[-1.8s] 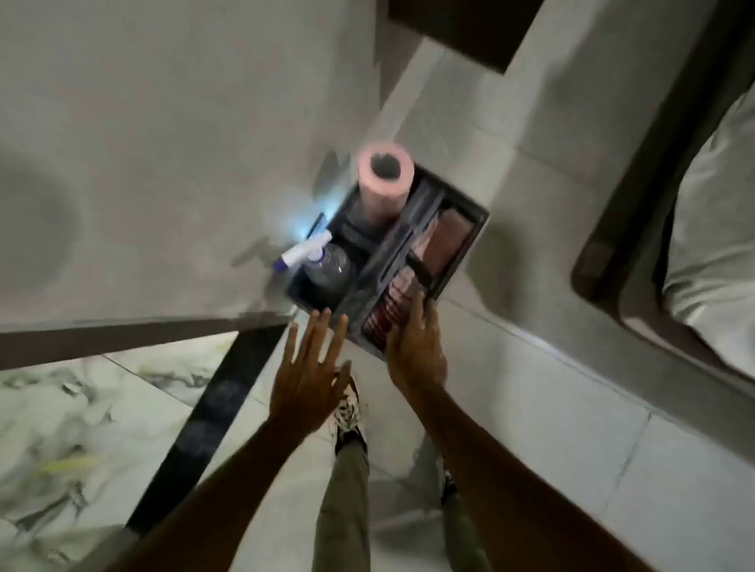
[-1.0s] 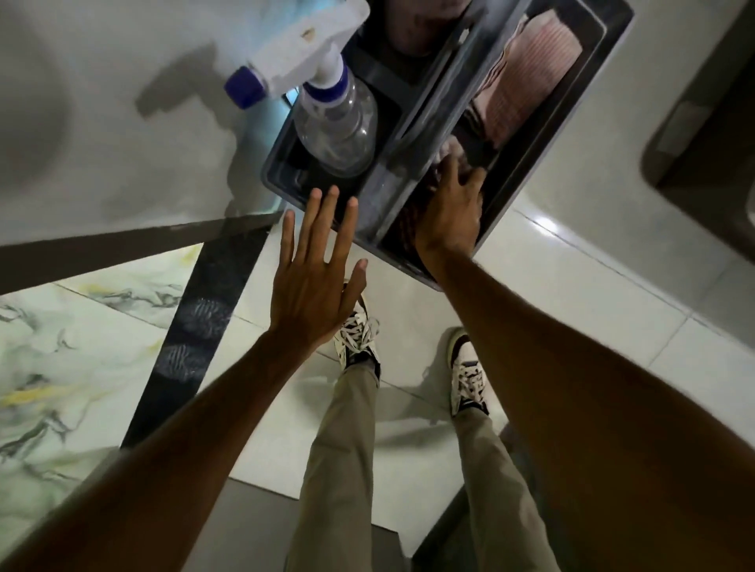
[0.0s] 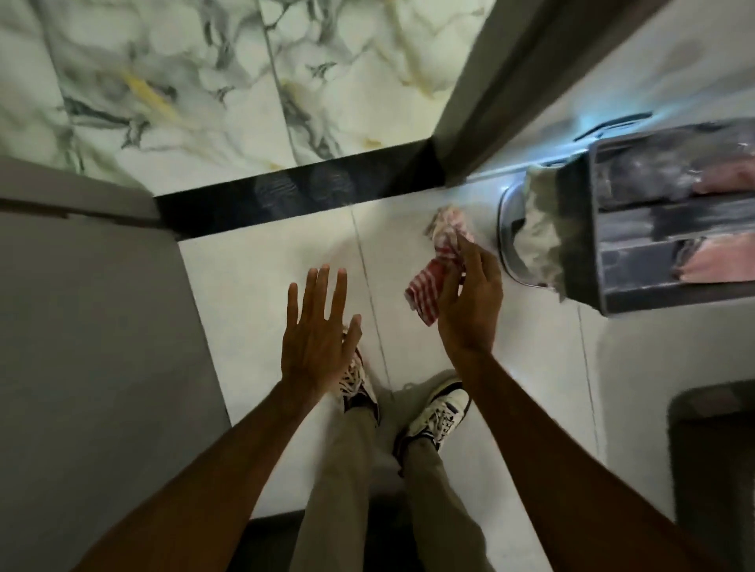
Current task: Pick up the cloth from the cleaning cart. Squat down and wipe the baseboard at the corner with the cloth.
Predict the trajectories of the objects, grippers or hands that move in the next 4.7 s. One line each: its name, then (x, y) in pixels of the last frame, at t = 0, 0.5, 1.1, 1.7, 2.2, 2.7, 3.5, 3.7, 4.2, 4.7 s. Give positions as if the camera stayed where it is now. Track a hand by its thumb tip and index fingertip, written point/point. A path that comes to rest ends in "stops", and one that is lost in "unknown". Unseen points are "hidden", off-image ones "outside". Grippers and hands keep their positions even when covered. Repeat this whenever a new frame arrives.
red and white checked cloth: (439, 259) (391, 194) (378, 156) (380, 162) (374, 162) (345, 164) (357, 196) (339, 162) (328, 163) (320, 169)
left hand: (359, 314)/(340, 271) (346, 250)/(332, 225) (350, 249)/(347, 224) (351, 248)/(347, 223) (349, 244)/(342, 220) (348, 242)/(338, 218) (312, 256)/(297, 237) (310, 255)/(294, 236) (299, 257)/(284, 239) (284, 256)/(266, 240)
right hand: (450, 262)/(459, 238) (383, 192)/(406, 177) (373, 173)/(375, 149) (375, 181)/(377, 158) (362, 176)/(373, 155) (348, 184)/(343, 158) (357, 213)/(355, 193) (334, 179)/(337, 154) (324, 183)/(325, 159) (312, 186)/(320, 164)

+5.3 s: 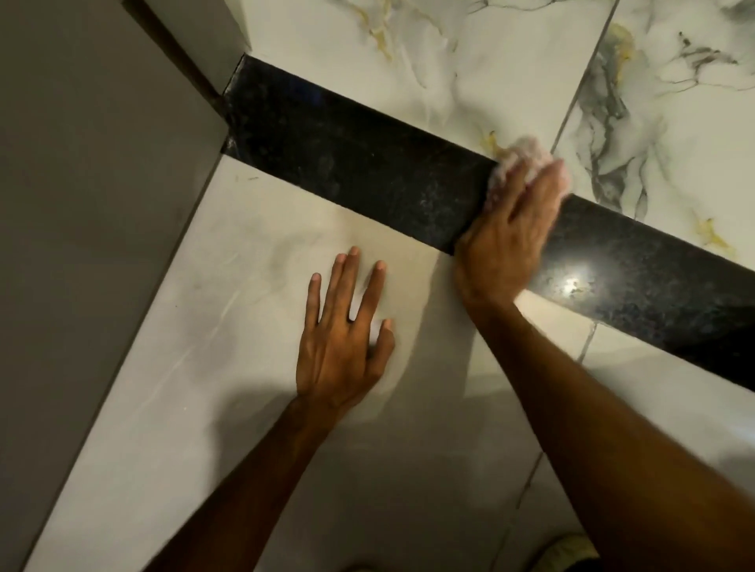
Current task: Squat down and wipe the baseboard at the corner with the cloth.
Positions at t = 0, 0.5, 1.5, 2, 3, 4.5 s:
red and white checked cloth: (527, 171) (487, 175) (391, 114) (383, 122) (572, 220) outside
left hand: (389, 312)/(374, 260) (331, 291)/(312, 241) (305, 276)/(278, 236) (304, 277)/(268, 239) (380, 314)/(361, 264) (602, 377)/(609, 319)
right hand: (491, 207)/(535, 160) (459, 213)/(491, 160) (377, 154)/(389, 101) (378, 161)/(379, 104) (541, 263)/(575, 213) outside

